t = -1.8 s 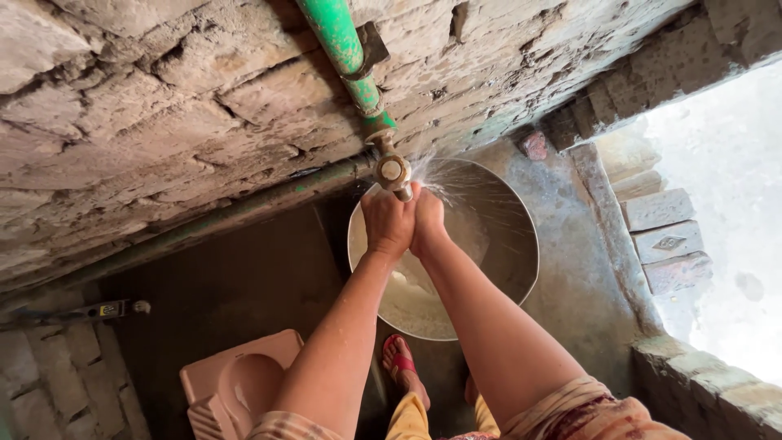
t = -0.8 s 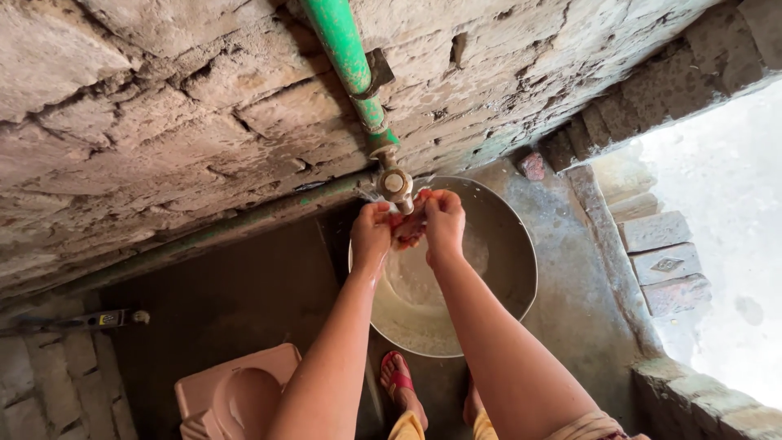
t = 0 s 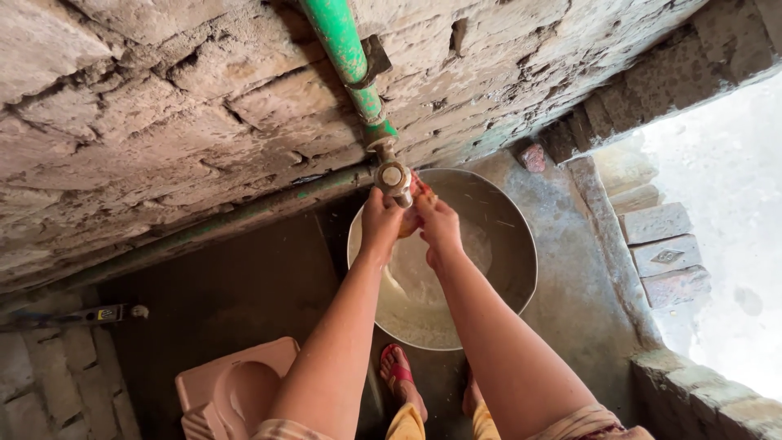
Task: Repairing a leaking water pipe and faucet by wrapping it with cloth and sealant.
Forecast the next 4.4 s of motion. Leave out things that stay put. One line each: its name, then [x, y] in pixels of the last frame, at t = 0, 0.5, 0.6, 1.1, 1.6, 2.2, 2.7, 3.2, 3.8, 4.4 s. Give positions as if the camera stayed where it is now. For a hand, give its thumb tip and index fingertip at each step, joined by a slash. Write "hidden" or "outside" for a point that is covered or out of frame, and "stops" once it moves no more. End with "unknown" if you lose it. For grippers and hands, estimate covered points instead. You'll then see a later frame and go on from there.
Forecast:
red and yellow patterned cloth: [411, 218] [404, 216] [405, 220] [413, 216] [410, 218] [407, 220] [411, 226] [428, 227] [450, 234] [475, 235]
left hand: [403, 193]/[397, 193] [379, 206]/[370, 197] [387, 202]/[385, 196] [411, 192]/[408, 201] [410, 188]/[402, 182] [406, 206]/[405, 206] [412, 202]/[411, 206] [422, 224]/[430, 210] [414, 248]/[410, 226] [467, 239]/[470, 210]
right hand: [419, 192]/[415, 202] [428, 203]/[427, 193] [419, 209]/[414, 205] [421, 190]/[410, 178] [395, 212]/[361, 204] [370, 193]/[399, 182] [389, 213]/[388, 183] [465, 209]/[468, 180] [478, 249]/[471, 228] [460, 271]/[471, 208]

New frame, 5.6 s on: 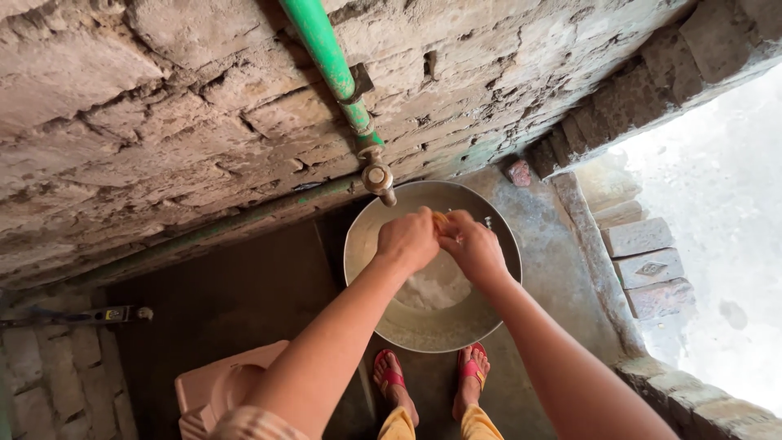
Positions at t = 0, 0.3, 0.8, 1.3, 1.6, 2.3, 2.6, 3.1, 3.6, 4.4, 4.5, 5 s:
red and yellow patterned cloth: [440, 222] [437, 216] [459, 210] [457, 248] [449, 238] [458, 232] [457, 232] [454, 233] [453, 233] [453, 234] [453, 234] [459, 229]
left hand: [431, 229]/[423, 224] [440, 224]/[417, 209] [439, 247]/[453, 205] [443, 259]/[476, 229] [453, 233]/[461, 210] [460, 228]/[457, 223] [456, 228]/[454, 223] [454, 227]/[452, 224] [453, 227]/[451, 225] [452, 226]/[451, 227] [452, 226]/[451, 227] [446, 229]/[445, 213]
right hand: [440, 240]/[449, 218] [451, 217]/[431, 223] [445, 236]/[438, 236] [453, 267]/[447, 270] [442, 254]/[450, 242] [458, 252]/[461, 239] [455, 252]/[459, 239] [453, 254]/[459, 242] [453, 255]/[460, 239] [453, 256]/[460, 242] [452, 256]/[460, 242] [458, 250]/[459, 224]

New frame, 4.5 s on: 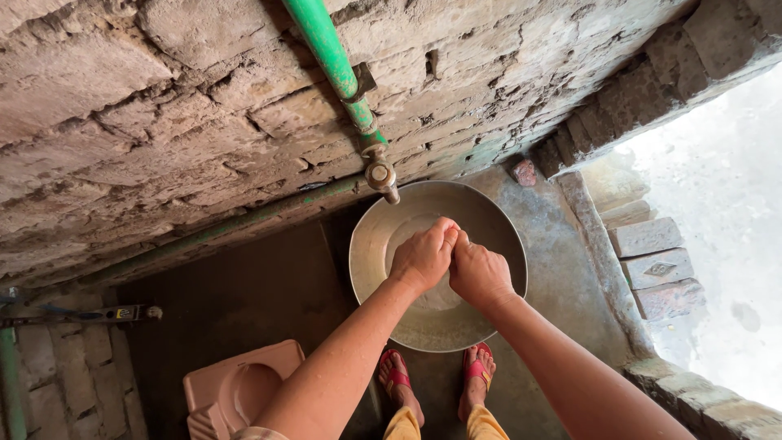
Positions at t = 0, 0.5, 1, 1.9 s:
left hand: [454, 229]/[453, 230] [447, 232]/[447, 216] [432, 240]/[432, 225] [444, 238]/[439, 221]
right hand: [454, 259]/[462, 245] [460, 253]/[461, 227] [451, 255]/[453, 237] [460, 243]/[467, 223]

